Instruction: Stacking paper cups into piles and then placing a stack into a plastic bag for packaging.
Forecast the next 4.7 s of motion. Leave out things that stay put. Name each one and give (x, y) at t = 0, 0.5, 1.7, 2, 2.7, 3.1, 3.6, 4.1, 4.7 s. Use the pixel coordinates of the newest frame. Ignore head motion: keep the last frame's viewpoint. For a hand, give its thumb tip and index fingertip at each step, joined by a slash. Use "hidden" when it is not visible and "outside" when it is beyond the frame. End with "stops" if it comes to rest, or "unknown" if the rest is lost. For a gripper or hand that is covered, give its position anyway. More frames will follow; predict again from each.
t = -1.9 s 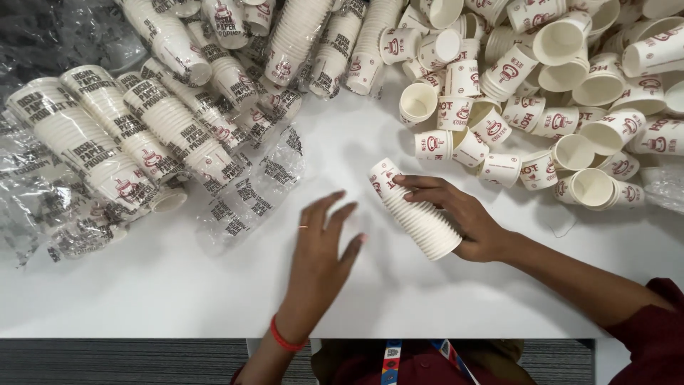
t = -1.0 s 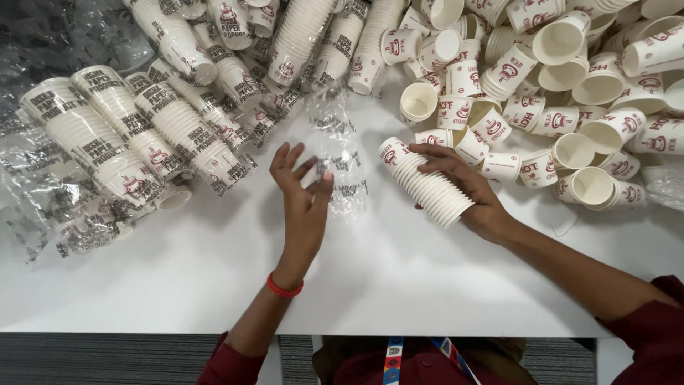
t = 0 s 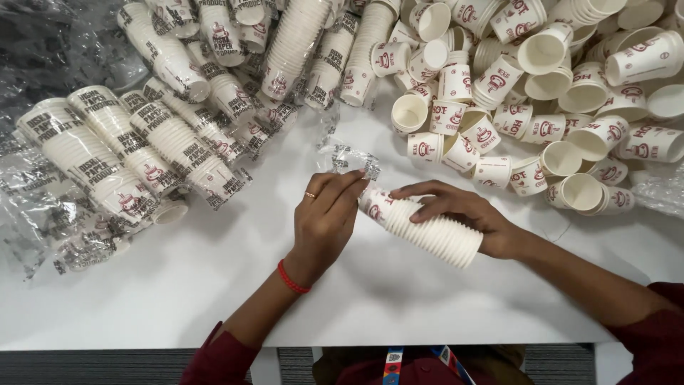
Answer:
stack of white paper cups: (420, 227) (412, 219) (401, 236) (384, 251) (410, 219) (391, 196) (396, 204) (397, 206) (405, 207)
clear printed plastic sleeve: (347, 158) (347, 133) (342, 171) (324, 193) (392, 190) (389, 174) (399, 175) (401, 182) (409, 189)
left hand: (354, 193)/(364, 177) (381, 224)/(400, 215) (384, 243)/(392, 200) (350, 236)/(354, 184) (422, 249)/(409, 208) (390, 236)/(374, 209) (385, 238)/(370, 232) (384, 238)/(368, 235) (389, 240)/(373, 241)
right hand: (442, 244)/(417, 227) (426, 249)/(404, 231) (401, 261)/(397, 231) (400, 268)/(388, 245) (422, 241)/(439, 241) (425, 247)/(424, 221) (415, 250)/(423, 225) (426, 267)/(422, 268) (417, 268)/(428, 257)

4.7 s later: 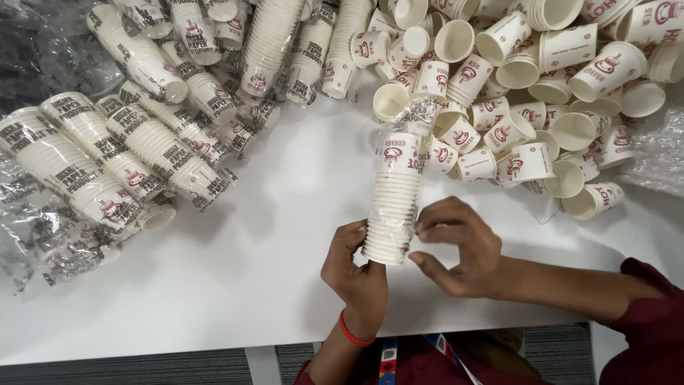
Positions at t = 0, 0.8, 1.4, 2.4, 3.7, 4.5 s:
stack of white paper cups: (394, 198) (399, 196) (403, 182) (396, 200) (375, 166) (388, 171)
clear printed plastic sleeve: (398, 180) (399, 184) (404, 177) (398, 204) (377, 170) (389, 172)
left hand: (380, 232)/(364, 235) (381, 239)/(377, 239) (381, 238)/(371, 213) (395, 246)/(386, 244) (405, 227)/(408, 217) (403, 198)/(363, 131)
right hand: (409, 258)/(420, 247) (412, 250)/(415, 242) (408, 271)/(412, 267) (409, 249)/(401, 226) (407, 187)/(406, 180) (434, 153)/(446, 141)

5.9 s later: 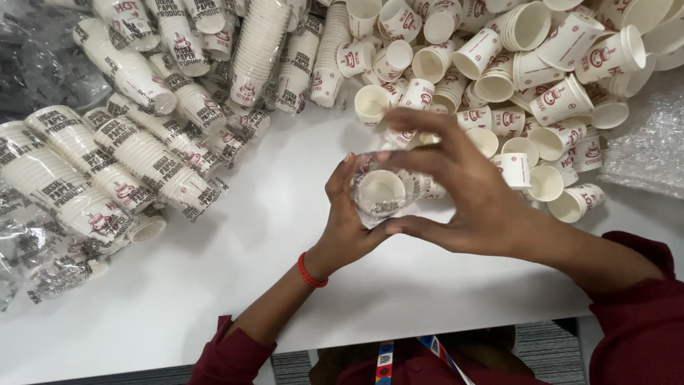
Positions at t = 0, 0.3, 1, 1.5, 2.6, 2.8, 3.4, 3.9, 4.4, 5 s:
stack of white paper cups: (382, 192) (376, 200) (378, 195) (384, 196) (393, 181) (373, 167) (236, 124) hidden hidden hidden
clear printed plastic sleeve: (382, 192) (376, 200) (378, 195) (384, 196) (393, 181) (373, 167) (236, 124) hidden hidden hidden
white sack of plastic sleeves: (41, 64) (41, 64) (41, 64) (41, 64) (41, 64) (41, 64) (41, 64) (41, 64) (33, 71) (28, 75)
left hand: (405, 221)/(349, 156) (391, 215)/(350, 190) (377, 207)/(368, 199) (388, 215)/(379, 210) (396, 215)/(381, 190) (370, 201)/(363, 176) (273, 161)/(227, 142) (162, 29)/outside unknown
right hand: (393, 211)/(387, 176) (398, 209)/(404, 208) (383, 218)/(386, 210) (382, 220)/(384, 220) (410, 198)/(424, 179) (412, 201)/(442, 178) (385, 237)/(367, 224) (383, 243)/(363, 228) (383, 242)/(362, 225) (373, 237)/(344, 221)

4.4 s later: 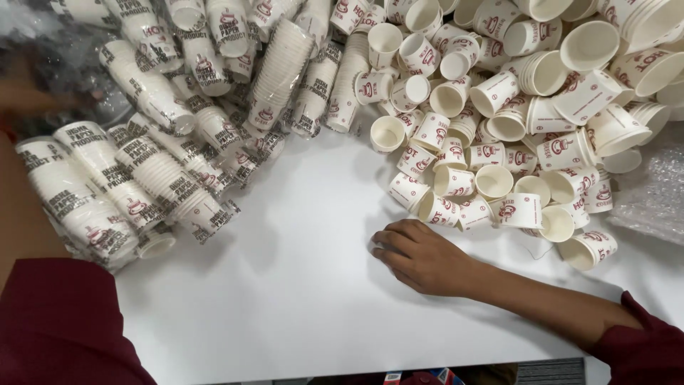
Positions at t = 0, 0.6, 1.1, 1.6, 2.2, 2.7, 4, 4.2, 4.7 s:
bunch of clear printed plastic sleeves: hidden hidden hidden hidden hidden hidden (233, 190) (229, 217) (230, 245)
white sack of plastic sleeves: (77, 90) (63, 90) (23, 92) (36, 91) (22, 92) (14, 103) stops
right hand: (393, 266)/(374, 248) (384, 261)/(357, 244) (319, 258)/(280, 254) (314, 260)/(277, 253) (311, 266)/(278, 253) (308, 267)/(278, 253) (279, 225)/(265, 196) (304, 243)/(289, 204) (323, 277)/(319, 217)

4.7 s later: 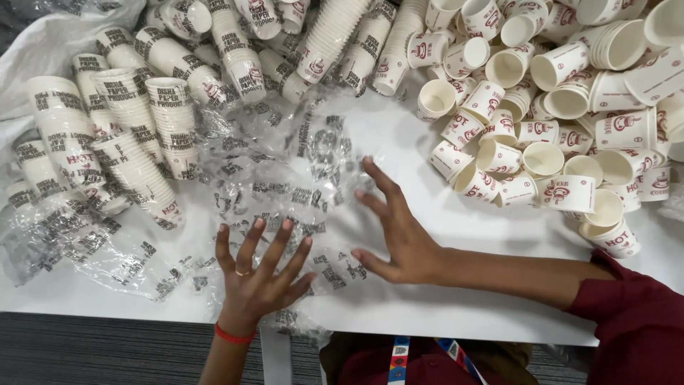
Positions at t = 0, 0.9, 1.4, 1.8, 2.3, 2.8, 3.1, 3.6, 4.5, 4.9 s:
bunch of clear printed plastic sleeves: (273, 203) (285, 183) (307, 198) (334, 195) stops
white paper cup with red print: (450, 163) (450, 163) (450, 163) (450, 163) (450, 163) (450, 163) (450, 163) (450, 163) (432, 227) (424, 243)
white paper cup with red print: (477, 183) (477, 183) (477, 183) (477, 183) (493, 176) (520, 158) (512, 165) (500, 171) (473, 214) (435, 239)
left hand: (312, 274)/(305, 242) (289, 253)/(265, 220) (289, 276)/(254, 255) (208, 314)/(196, 310) (315, 290)/(310, 265) (356, 304)/(358, 273) (357, 308)/(354, 270) (430, 212)/(473, 188) (447, 245)/(444, 199) (451, 260)/(440, 208)
right hand: (353, 250)/(358, 187) (348, 241)/(334, 184) (392, 254)/(389, 207) (472, 231)/(464, 214) (490, 198)/(475, 176) (510, 175)/(506, 158) (511, 179)/(505, 164) (499, 187)/(510, 183) (473, 227)/(495, 216) (448, 262)/(446, 245)

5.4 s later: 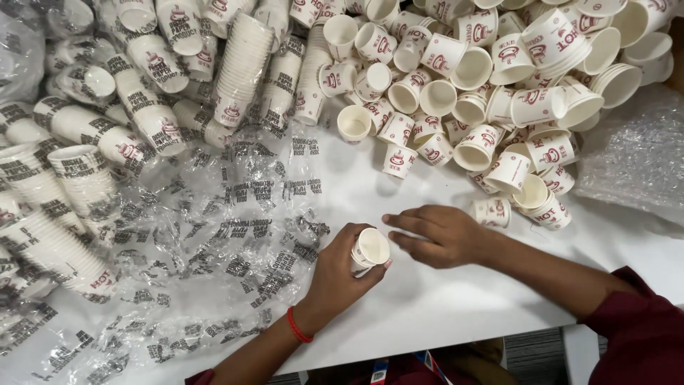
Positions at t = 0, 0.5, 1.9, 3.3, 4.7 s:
white paper cup with red print: (367, 252) (368, 253) (364, 261) (348, 245) (343, 273)
white paper cup with red print: (371, 247) (373, 248) (367, 256) (349, 243) (342, 271)
white paper cup with red print: (492, 212) (492, 212) (393, 225) (348, 240) (342, 268)
white paper cup with red print: hidden hidden (456, 193) (391, 233) (387, 229)
white paper cup with red print: hidden hidden (500, 212) (500, 212) (410, 212)
left hand: (387, 263)/(370, 231) (388, 263)/(372, 231) (390, 267)/(374, 223) (371, 248)/(351, 221) (375, 281)/(332, 242)
right hand: (403, 243)/(395, 232) (408, 243)/(391, 237) (409, 242)/(407, 209) (392, 256)/(392, 227) (408, 226)/(424, 196)

